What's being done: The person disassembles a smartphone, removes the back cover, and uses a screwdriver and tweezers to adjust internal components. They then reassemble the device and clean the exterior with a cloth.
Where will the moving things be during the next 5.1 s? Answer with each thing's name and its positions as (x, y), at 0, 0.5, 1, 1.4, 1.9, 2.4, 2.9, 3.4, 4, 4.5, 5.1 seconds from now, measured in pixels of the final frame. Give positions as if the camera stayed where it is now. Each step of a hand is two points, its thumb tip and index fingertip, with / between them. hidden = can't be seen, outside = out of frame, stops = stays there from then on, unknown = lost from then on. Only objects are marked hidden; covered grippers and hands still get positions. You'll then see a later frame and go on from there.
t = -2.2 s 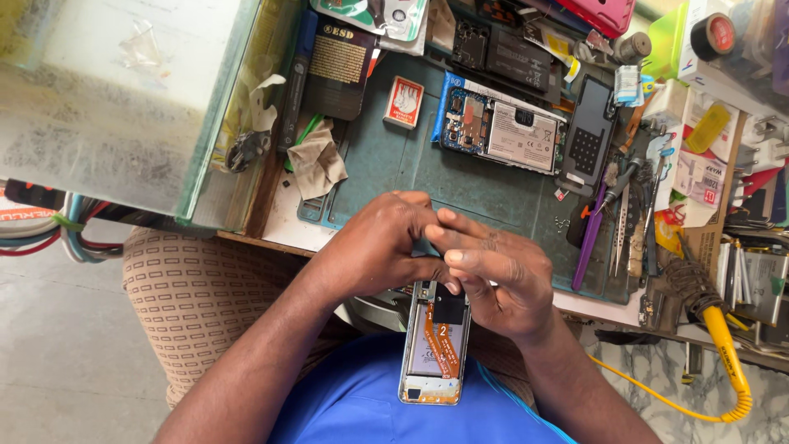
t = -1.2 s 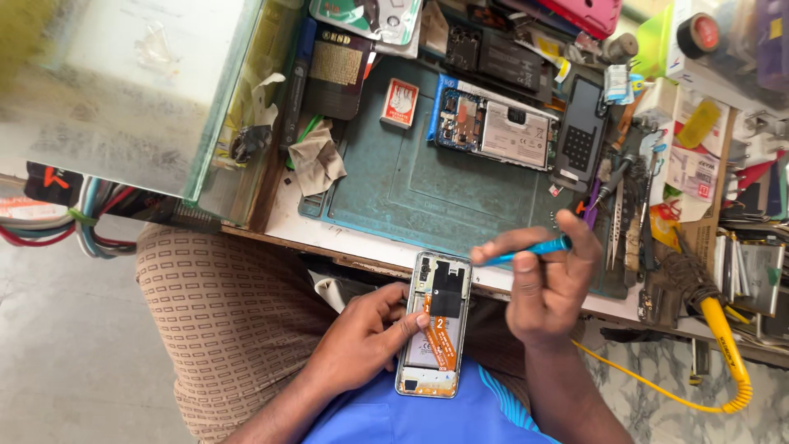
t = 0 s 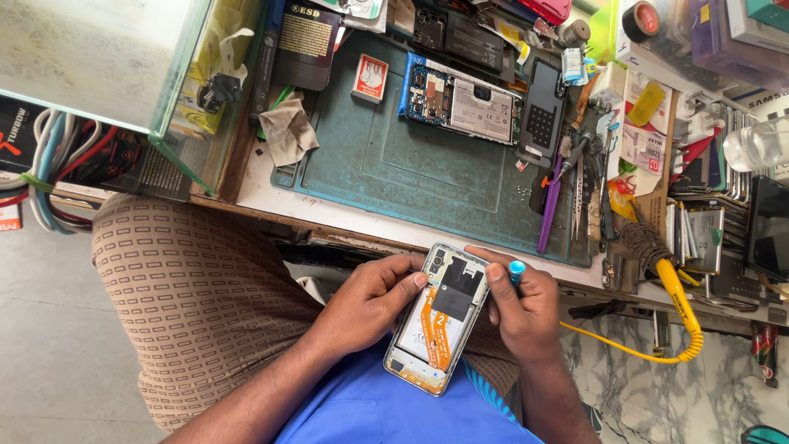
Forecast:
opened smartphone with orange flex cables and cracked screen: (436, 319) (437, 317) (438, 313) (424, 315) (386, 316) (381, 317) (386, 344) outside (402, 430) (427, 390) (419, 371)
blue precision screwdriver: (517, 270) (516, 268) (516, 264) (486, 266) (469, 242) (429, 182) (452, 190) stops
silver metal tweezers: (578, 197) (578, 197) (578, 197) (578, 197) (578, 197) (578, 197) (578, 197) (578, 197) (614, 193) (557, 338) (516, 336)
left hand: (424, 278)/(440, 274) (414, 276)/(436, 271) (415, 280)/(434, 272) (423, 295)/(429, 276) (388, 296)/(396, 277) (381, 298)/(400, 286) (391, 337)/(402, 279) outside/(371, 326) (423, 424)/(425, 314) (440, 373)/(458, 296) (439, 354)/(459, 297)
right hand: (490, 269)/(472, 254) (492, 265)/(471, 252) (492, 260)/(471, 249) (470, 266)/(449, 243) (466, 248)/(460, 210) (437, 199)/(435, 176) (539, 240)/(542, 228) (566, 220)/(596, 207) (597, 222)/(616, 207) (539, 359)/(528, 329) (481, 320)/(481, 306)

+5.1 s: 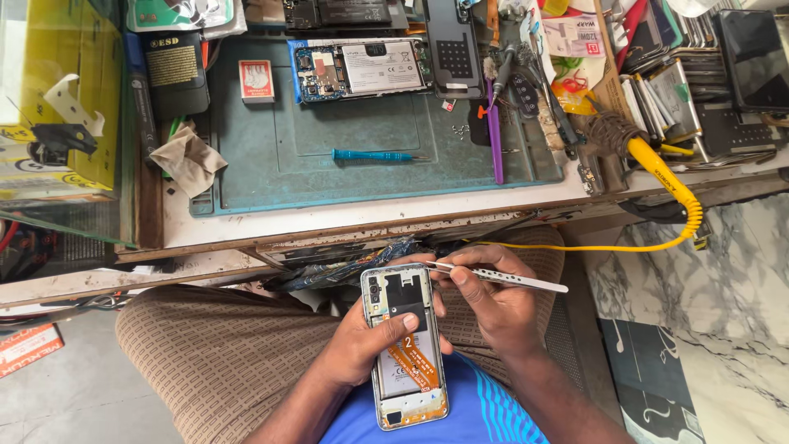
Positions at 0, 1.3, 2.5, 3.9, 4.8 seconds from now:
opened smartphone with orange flex cables and cracked screen: (404, 347) (413, 364) (417, 372) (422, 370) (420, 366)
silver metal tweezers: (498, 276) (507, 320) (509, 299) (516, 302) (520, 329)
left hand: (413, 322)/(428, 259) (423, 339)/(439, 278) (427, 348)/(446, 284) (432, 347)/(449, 281) (432, 344)/(449, 278)
right hand: (457, 274)/(454, 260) (455, 301)/(461, 289) (467, 303)/(473, 295) (478, 308)/(470, 288) (462, 314)/(474, 298)

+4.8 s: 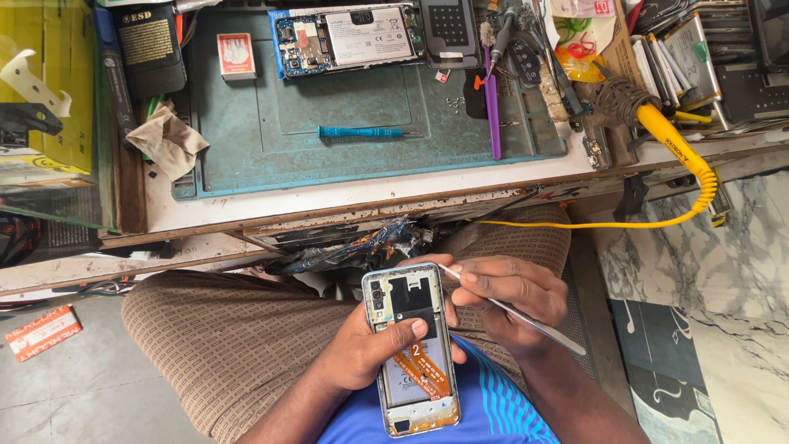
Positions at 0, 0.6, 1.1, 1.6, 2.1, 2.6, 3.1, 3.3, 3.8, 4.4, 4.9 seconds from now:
opened smartphone with orange flex cables and cracked screen: (411, 349) (412, 342) (415, 348) (407, 342) (376, 302) (350, 268) (356, 263) (356, 263) (372, 252) (385, 242) (419, 237)
silver metal tweezers: (513, 311) (502, 286) (492, 287) (526, 285) (492, 287) (437, 301) (447, 298) (448, 297) (455, 286) (464, 276) (484, 288)
left hand: (422, 328)/(442, 259) (428, 320)/(439, 251) (427, 334)/(452, 270) (420, 325)/(437, 245) (332, 255)/(377, 207) (268, 259)/(309, 189) (262, 256)/(311, 185) (299, 250)/(309, 186) (383, 280)/(309, 184) (384, 271)/(308, 184) (405, 290)/(311, 185)
right hand: (454, 297)/(466, 280) (454, 268)/(454, 252) (444, 267)/(461, 255) (477, 267)/(487, 271) (451, 277)/(450, 272) (392, 362)/(393, 266) (389, 348)/(408, 252) (393, 351)/(410, 253) (423, 328)/(408, 246) (437, 300)/(421, 232) (463, 307)/(444, 222)

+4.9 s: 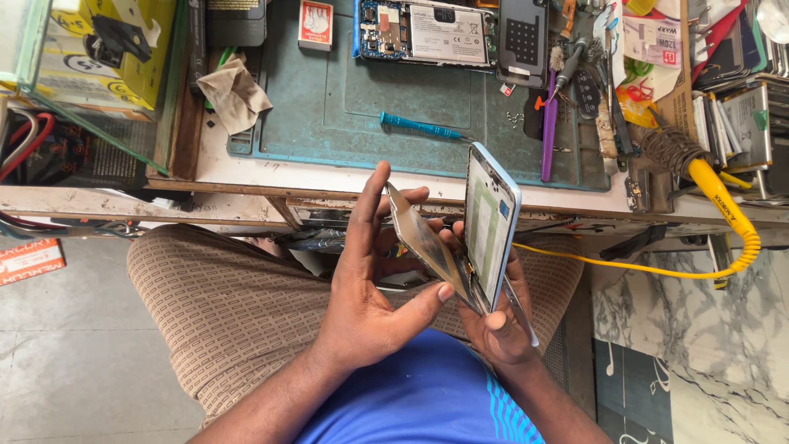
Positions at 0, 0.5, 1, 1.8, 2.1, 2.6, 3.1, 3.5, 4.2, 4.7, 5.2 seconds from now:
opened smartphone with orange flex cables and cracked screen: (469, 241) (468, 240) (409, 249) (394, 260) (396, 272) (396, 274) (414, 279) (420, 304) (391, 303) (383, 297) (382, 290)
silver metal tweezers: (518, 303) (514, 300) (496, 296) (483, 300) (482, 310) (485, 322) (517, 308) (521, 311) (622, 183) (616, 109) hidden
flat black pry tool: (587, 96) (587, 96) (587, 96) (587, 96) (587, 96) (587, 96) (587, 96) (587, 96) (587, 96) (587, 96) (593, 79)
left hand: (449, 290)/(379, 168) (450, 291)/(378, 165) (407, 286)/(368, 175) (324, 237)/(374, 185) (298, 255)/(354, 177) (318, 245)/(358, 183) (379, 286)/(385, 255) (360, 303)/(416, 281) (399, 319)/(401, 253) (394, 309)/(395, 254) (391, 292)/(390, 241)
right hand: (498, 318)/(485, 231) (494, 319)/(484, 226) (437, 331)/(470, 248) (427, 352)/(449, 259) (433, 313)/(442, 285) (436, 323)/(449, 301) (486, 302)/(473, 280) (470, 301)/(479, 289) (590, 182)/(597, 199) (596, 139)/(630, 111) (584, 91)/(610, 89)

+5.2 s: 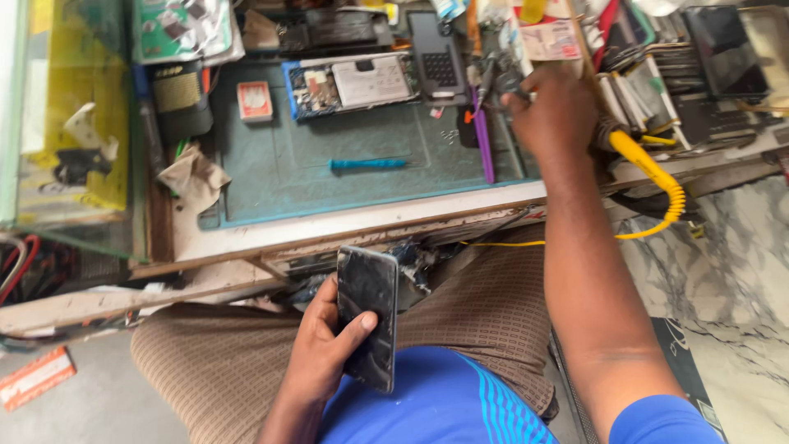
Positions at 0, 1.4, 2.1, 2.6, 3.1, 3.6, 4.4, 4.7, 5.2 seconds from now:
opened smartphone with orange flex cables and cracked screen: (367, 318) (372, 311) (371, 296) (368, 339) (369, 346) (372, 350) (369, 350) stops
blue precision screwdriver: (375, 163) (516, 110) (518, 134) stops
flat black pry tool: (509, 85) (539, 121) (448, 317) (450, 320) (458, 336) (461, 347) (458, 353) (457, 351) (454, 346)
left hand: (375, 318)/(366, 271) (381, 305)/(372, 273) (352, 299)/(343, 276) (356, 347)/(356, 328) (359, 358)/(357, 340) (365, 361)/(366, 342) (361, 362)/(359, 344) (354, 359)/(354, 344) (354, 359)/(353, 342)
right hand: (507, 96)/(528, 89) (513, 123)/(533, 112) (415, 339)/(422, 320) (436, 338)/(428, 322) (443, 351)/(433, 338) (443, 362)/(435, 347) (440, 362)/(434, 349) stops

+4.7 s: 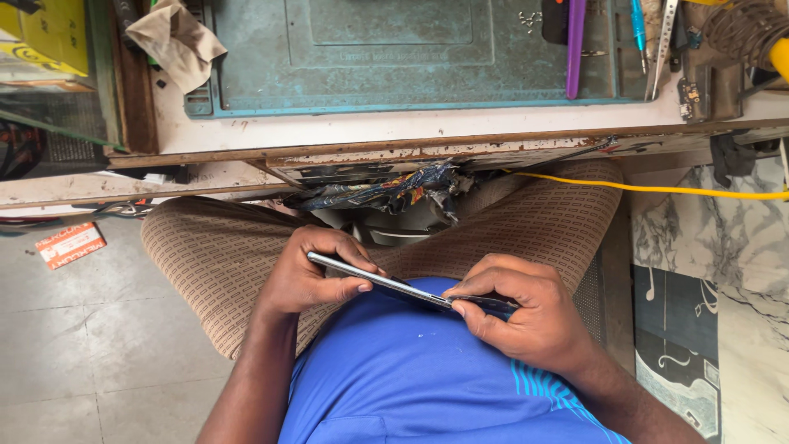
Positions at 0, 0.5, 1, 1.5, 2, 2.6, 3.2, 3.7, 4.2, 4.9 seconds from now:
opened smartphone with orange flex cables and cracked screen: (381, 281) (381, 280) (379, 281) (380, 280) (388, 278) (396, 280) (395, 279) (396, 277) (402, 269) (419, 267)
flat black pry tool: (488, 303) (486, 297) (483, 293) (486, 295) (490, 297) (492, 300) (495, 300) (496, 305) (487, 299) (468, 282)
left hand: (367, 288)/(368, 272) (367, 287)/(367, 269) (365, 287)/(361, 271) (365, 286)/(365, 271) (375, 288)/(376, 271) (387, 293)/(389, 274) (388, 292)/(390, 274) (389, 290)/(390, 273) (400, 283)/(399, 267) (412, 283)/(413, 267)
right hand: (460, 310)/(456, 296) (460, 307)/(452, 292) (460, 302)/(452, 292) (462, 306)/(452, 293) (463, 303)/(462, 288) (465, 305)/(466, 290) (468, 306)/(464, 290) (470, 308)/(468, 288) (456, 295)/(453, 278) (439, 280)/(438, 262)

